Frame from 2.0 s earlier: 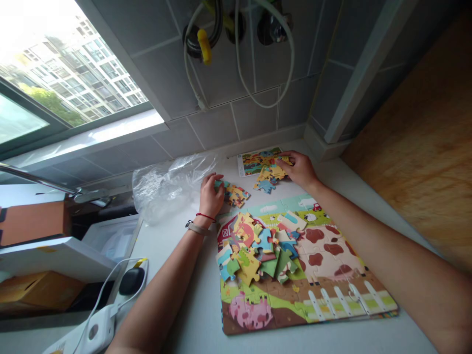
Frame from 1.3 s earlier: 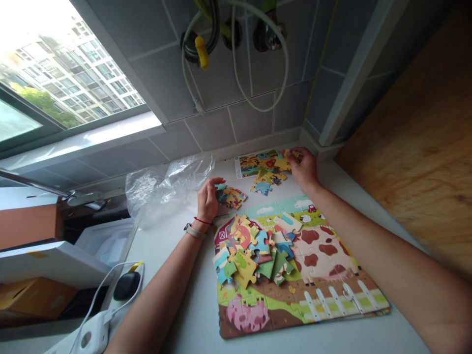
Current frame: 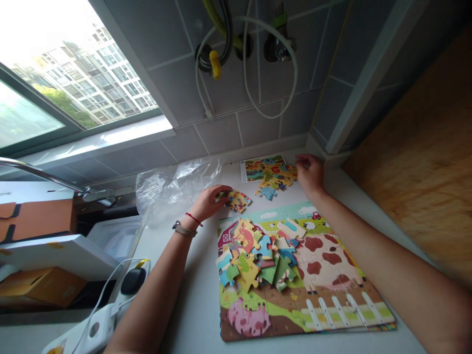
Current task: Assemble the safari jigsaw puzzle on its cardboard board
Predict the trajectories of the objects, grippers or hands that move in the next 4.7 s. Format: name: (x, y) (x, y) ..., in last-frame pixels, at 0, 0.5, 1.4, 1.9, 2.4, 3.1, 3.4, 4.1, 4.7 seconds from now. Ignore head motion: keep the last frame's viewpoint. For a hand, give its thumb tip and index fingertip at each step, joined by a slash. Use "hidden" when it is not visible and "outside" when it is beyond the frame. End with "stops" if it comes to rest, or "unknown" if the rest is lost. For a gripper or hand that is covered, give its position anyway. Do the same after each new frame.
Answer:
pile of loose puzzle pieces: (257, 255) (257, 255) (257, 255) (257, 255) (253, 260) (259, 250) (249, 253) (251, 256) (240, 265)
multicolored animal puzzle section: (238, 202) (247, 201) (255, 199) stops
teal and green puzzle piece: (222, 197) (233, 200) (239, 193) (222, 190) stops
left hand: (230, 197)/(233, 191) (243, 207)/(241, 193) (239, 199)/(241, 193) (222, 189)/(230, 187) (248, 297)/(247, 245) (225, 241)/(232, 232) (240, 272)/(247, 249) (236, 259)/(243, 242) (242, 283)/(249, 250)
right hand: (298, 162)/(295, 157) (294, 164)/(291, 161) (293, 164)/(290, 164) (284, 165)/(283, 165) (262, 292)/(242, 256) (319, 249)/(316, 227) (274, 286)/(259, 250) (306, 287)/(291, 272) (282, 284)/(262, 260)

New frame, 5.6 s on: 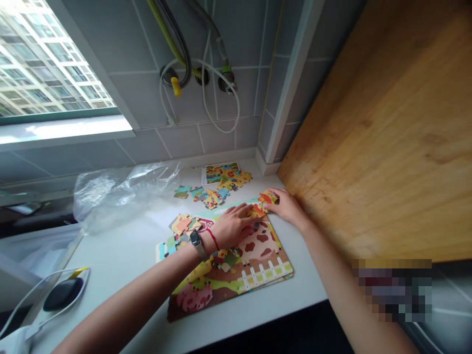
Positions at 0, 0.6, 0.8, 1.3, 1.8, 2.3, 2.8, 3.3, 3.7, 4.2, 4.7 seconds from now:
joined lion puzzle pieces: (262, 206) (247, 214) (245, 216) (255, 232) (252, 232) (253, 238) (252, 238) (241, 232) (244, 234) (248, 236) (246, 241)
orange lion cub puzzle piece: (270, 199) (263, 188) (254, 191) (250, 212) hidden hidden hidden hidden hidden (237, 214) (255, 229)
left hand: (252, 229)/(260, 218) (237, 228)/(246, 223) (234, 235)/(244, 226) (262, 295)/(260, 256) (267, 307)/(269, 259) (262, 301)/(266, 264) (263, 292)/(266, 261) (265, 287)/(264, 259) (272, 308)/(276, 282) (270, 305)/(267, 253) (258, 293)/(259, 256)
right hand: (264, 204)/(265, 189) (264, 183)/(266, 180) (255, 187)/(256, 183) (253, 213)/(250, 210) (245, 212)/(246, 207) (244, 220)/(240, 214) (243, 221)/(238, 218) (227, 237)/(226, 229) (225, 254)/(221, 239) (243, 206)/(242, 210) (248, 219)/(251, 219)

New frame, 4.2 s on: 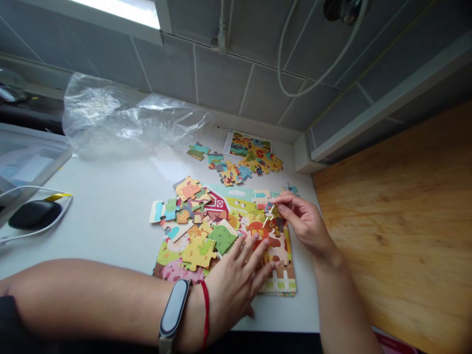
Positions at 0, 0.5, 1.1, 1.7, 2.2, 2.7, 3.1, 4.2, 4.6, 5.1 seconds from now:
joined lion puzzle pieces: (257, 232) (253, 237) (253, 236) (254, 235) (253, 235) (254, 234) (254, 234) (262, 245) stops
orange lion cub puzzle piece: (271, 215) (277, 235) stops
blue elephant puzzle piece: (291, 190) (291, 190) (291, 190) (291, 190) (291, 190) (290, 193) (292, 193) (287, 192) (281, 199) (273, 200)
left hand: (258, 314)/(274, 262) (250, 297)/(262, 260) (255, 281)/(265, 259) (260, 291)/(277, 256) (264, 279)/(273, 256) (261, 276)/(270, 251) (264, 263)/(266, 250) (257, 225)/(266, 207) (255, 214)/(261, 206) (257, 209)/(257, 207)
right hand: (275, 205)/(270, 207) (267, 217)/(269, 217) (264, 215)/(272, 217) (264, 216)/(272, 219) (261, 215)/(271, 219) (290, 188)/(295, 199) (295, 190)/(299, 188) (294, 188)/(297, 185) (286, 190)/(286, 188) (272, 192)/(275, 186)

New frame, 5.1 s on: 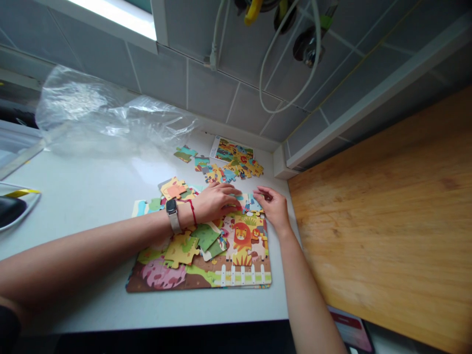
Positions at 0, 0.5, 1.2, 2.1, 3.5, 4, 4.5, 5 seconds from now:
blue elephant puzzle piece: (229, 174) (229, 174) (229, 174) (229, 174) (229, 174) (261, 190) (262, 196) (259, 196)
left hand: (239, 209)/(239, 207) (240, 210)/(240, 205) (241, 207)/(240, 203) (214, 179)/(206, 179) (212, 182)/(223, 162) (246, 196)/(234, 188) (247, 201)/(234, 191) unknown
right hand: (253, 194)/(256, 188) (252, 194)/(253, 191) (246, 207)/(249, 193) (263, 192)/(262, 192) (268, 192)/(267, 189) (262, 197)/(262, 191) (258, 198)/(258, 193) (255, 199)/(255, 193)

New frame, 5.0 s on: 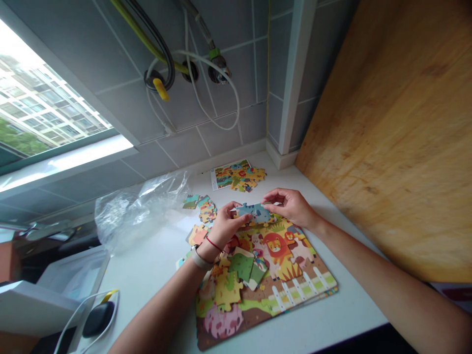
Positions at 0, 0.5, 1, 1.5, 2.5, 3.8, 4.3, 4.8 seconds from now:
pile of loose puzzle pieces: (225, 269) (225, 269) (225, 269) (225, 269) (192, 260) (187, 269) stops
blue elephant puzzle piece: (261, 212) (259, 213) (257, 220) (251, 239) (264, 220) (255, 245) stops
blue elephant puzzle piece: (245, 212) (242, 214) (243, 216) (236, 236) (247, 216) (244, 248) stops
right hand: (263, 208)/(263, 200) (262, 207)/(260, 199) (254, 234)/(238, 209) (250, 248)/(234, 230) (257, 231)/(246, 209) (271, 240)/(265, 231) (271, 240)/(265, 232) (256, 220)/(247, 206)

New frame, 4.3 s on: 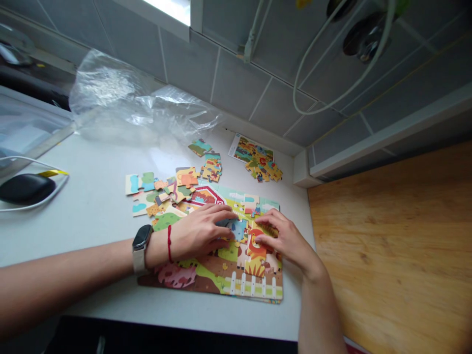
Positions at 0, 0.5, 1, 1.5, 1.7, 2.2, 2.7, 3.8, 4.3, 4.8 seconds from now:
blue elephant puzzle piece: (230, 226) (228, 227) (220, 224) stops
pink and blue edge puzzle piece: (251, 205) (251, 205) (253, 208) (240, 207) (239, 207) (239, 204) (235, 205) (209, 199) (210, 198) (224, 197)
left hand: (229, 241)/(233, 239) (225, 244)/(232, 237) (225, 294)/(235, 261) (224, 291)/(234, 262) stops
right hand: (256, 235)/(254, 225) (254, 210)/(253, 193) (251, 201)/(250, 195) (240, 201)/(239, 198) (239, 200)/(238, 198) (239, 211)/(240, 195) (231, 199)/(234, 199) (207, 194)/(208, 193) (208, 190)/(209, 191) (223, 199)/(224, 189)

